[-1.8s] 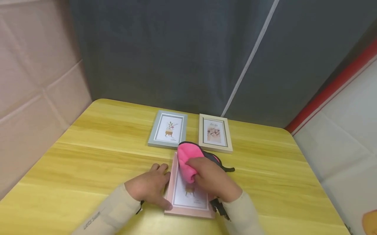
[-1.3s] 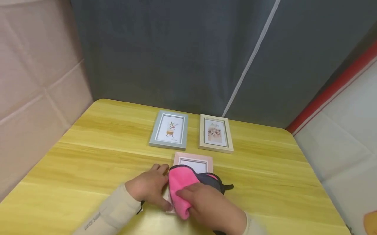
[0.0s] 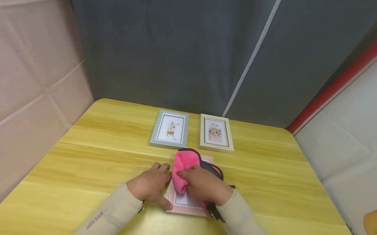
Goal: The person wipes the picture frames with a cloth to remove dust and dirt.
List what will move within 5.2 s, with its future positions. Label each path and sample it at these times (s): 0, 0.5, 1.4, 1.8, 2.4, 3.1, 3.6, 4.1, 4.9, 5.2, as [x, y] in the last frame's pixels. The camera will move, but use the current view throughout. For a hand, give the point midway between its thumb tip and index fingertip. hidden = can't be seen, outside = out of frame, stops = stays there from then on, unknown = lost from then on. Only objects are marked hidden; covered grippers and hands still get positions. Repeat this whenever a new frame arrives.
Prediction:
pink and dark gray cloth: [191, 167] [188, 182] [188, 168] [189, 162] [191, 176] [191, 191] [205, 192] [192, 187] [205, 191] [193, 189]
left hand: [171, 193] [170, 197] [172, 192] [171, 192] [171, 183] [171, 176] stops
right hand: [180, 184] [183, 204] [179, 183] [180, 175] [188, 192] [180, 216] [201, 214] [183, 207] [198, 213] [183, 211]

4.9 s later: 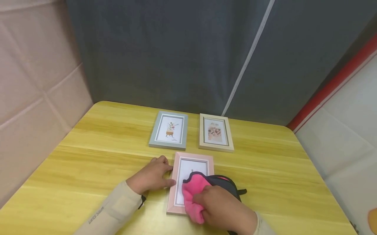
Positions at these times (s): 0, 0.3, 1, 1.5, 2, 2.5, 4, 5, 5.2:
pink and dark gray cloth: [204, 191] [192, 189] [203, 192] [193, 189] [198, 191] [201, 190] [192, 192] [192, 191] [200, 192]
right hand: [198, 213] [182, 211] [198, 215] [185, 215] [191, 217] [195, 213] [185, 218] [183, 216] [196, 215]

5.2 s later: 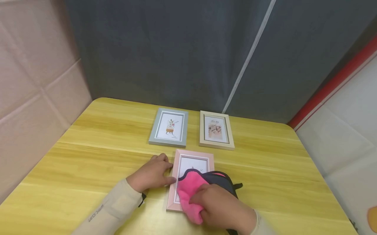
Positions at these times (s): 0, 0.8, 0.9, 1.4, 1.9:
pink and dark gray cloth: [200, 189] [191, 189] [191, 189] [198, 189] hidden
right hand: [196, 213] [179, 212] [180, 211] [193, 211] unknown

